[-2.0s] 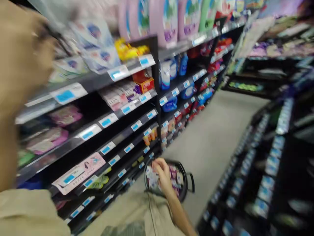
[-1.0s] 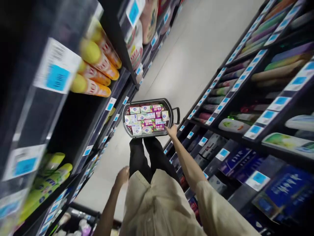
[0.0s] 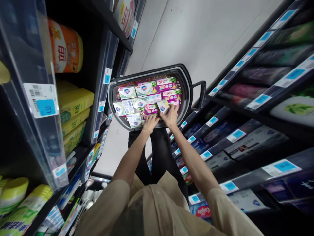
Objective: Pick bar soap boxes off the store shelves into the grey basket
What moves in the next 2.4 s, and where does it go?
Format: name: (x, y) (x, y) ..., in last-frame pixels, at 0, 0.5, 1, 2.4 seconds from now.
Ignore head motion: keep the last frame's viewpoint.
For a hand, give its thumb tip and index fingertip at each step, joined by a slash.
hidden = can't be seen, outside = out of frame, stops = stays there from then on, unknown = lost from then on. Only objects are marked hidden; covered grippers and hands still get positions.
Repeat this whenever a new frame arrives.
left hand: (151, 125)/(158, 120) (137, 124)/(136, 115) (138, 124)/(132, 117) (136, 120)/(133, 116)
right hand: (161, 112)/(168, 104) (154, 114)/(151, 106) (139, 124)/(140, 115) (137, 129)/(141, 123)

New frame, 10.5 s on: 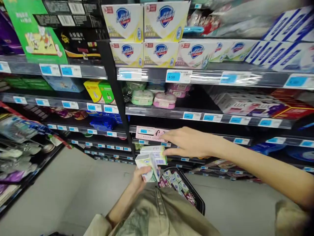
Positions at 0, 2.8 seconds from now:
stack of white and green soap boxes: (150, 163) (149, 179)
left hand: (151, 170)/(154, 157) (148, 168)/(143, 164)
right hand: (163, 153)/(161, 143) (245, 26)/(241, 19)

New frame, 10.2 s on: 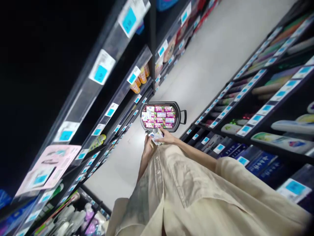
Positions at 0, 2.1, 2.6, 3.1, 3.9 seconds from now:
white and green soap box: (154, 138) hidden hidden hidden outside

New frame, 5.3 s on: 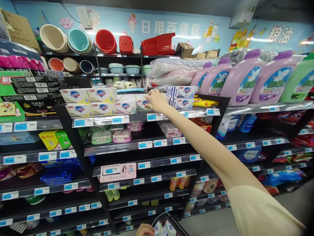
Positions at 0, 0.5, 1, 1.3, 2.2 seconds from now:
white and green soap box: hidden hidden (170, 227) (170, 227) outside
right hand: (144, 104)/(143, 98) (163, 201)/(161, 202) outside outside outside

